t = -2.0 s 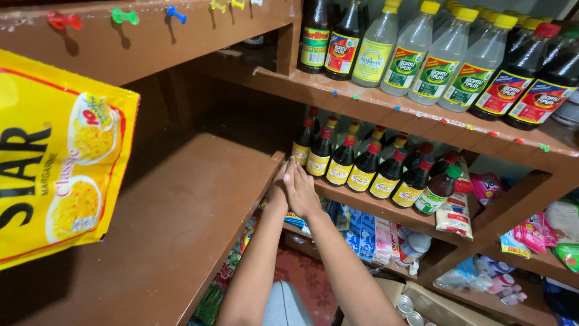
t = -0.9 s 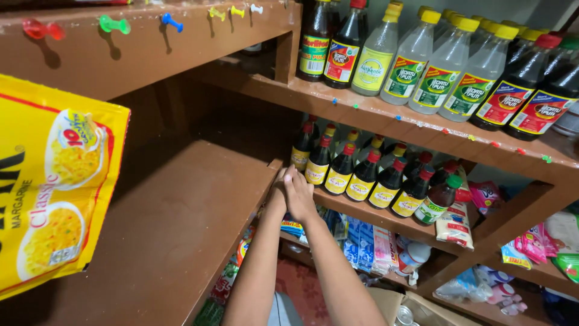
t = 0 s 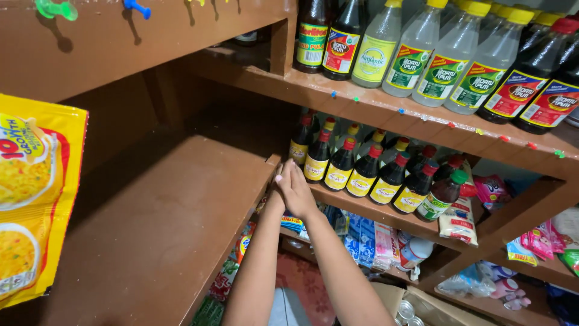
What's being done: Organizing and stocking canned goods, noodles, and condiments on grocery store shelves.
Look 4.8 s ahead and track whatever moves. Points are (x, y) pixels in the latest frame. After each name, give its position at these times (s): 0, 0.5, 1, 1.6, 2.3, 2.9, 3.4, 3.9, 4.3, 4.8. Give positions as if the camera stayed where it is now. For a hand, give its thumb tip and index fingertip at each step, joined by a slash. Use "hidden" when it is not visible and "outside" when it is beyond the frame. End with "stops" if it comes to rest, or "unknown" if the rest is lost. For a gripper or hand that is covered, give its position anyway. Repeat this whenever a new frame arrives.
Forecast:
left hand: (294, 169)/(292, 161) (297, 172)/(292, 159) (299, 169)/(293, 157) (299, 171)/(294, 161) (296, 167)/(293, 158) (303, 184)/(292, 164) (297, 184)/(294, 174) (422, 303)/(411, 281) outside outside
right hand: (279, 177)/(291, 160) (278, 176)/(289, 161) (279, 177)/(294, 158) (274, 180)/(286, 169) (276, 183)/(290, 161) (275, 200)/(292, 165) (282, 212)/(297, 180) (399, 293)/(406, 287) outside outside

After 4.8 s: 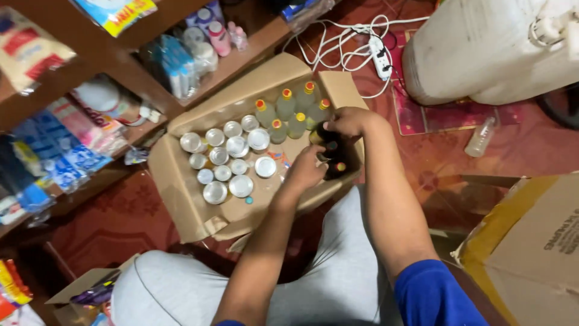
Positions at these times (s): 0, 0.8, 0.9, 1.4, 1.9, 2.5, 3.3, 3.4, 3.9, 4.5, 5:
small dark sauce bottle with yellow label and red cap: (335, 170) (312, 162) (301, 155) (202, 156) (106, 207) outside outside outside outside outside outside
left hand: (326, 165)/(323, 148) (308, 155)/(307, 143) (294, 146)/(293, 134) (164, 145)/(159, 132) (90, 212)/(84, 201) outside outside outside outside outside outside
right hand: (326, 128)/(332, 125) (304, 126)/(312, 135) (285, 119)/(295, 133) (215, 155)/(187, 153) (119, 209)/(107, 193) outside outside outside outside outside outside

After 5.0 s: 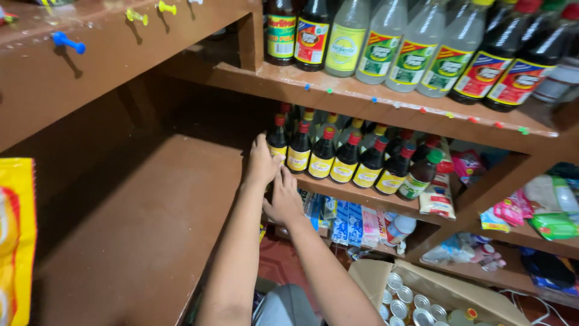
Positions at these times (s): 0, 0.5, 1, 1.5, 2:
left hand: (282, 157)/(265, 132) (302, 178)/(267, 156) (400, 210)/(392, 173) (432, 141)/(444, 91) (422, 139)/(437, 94)
right hand: (261, 197)/(281, 164) (333, 207)/(347, 178) (408, 220)/(438, 188) (470, 156)/(527, 113) (464, 153)/(501, 108)

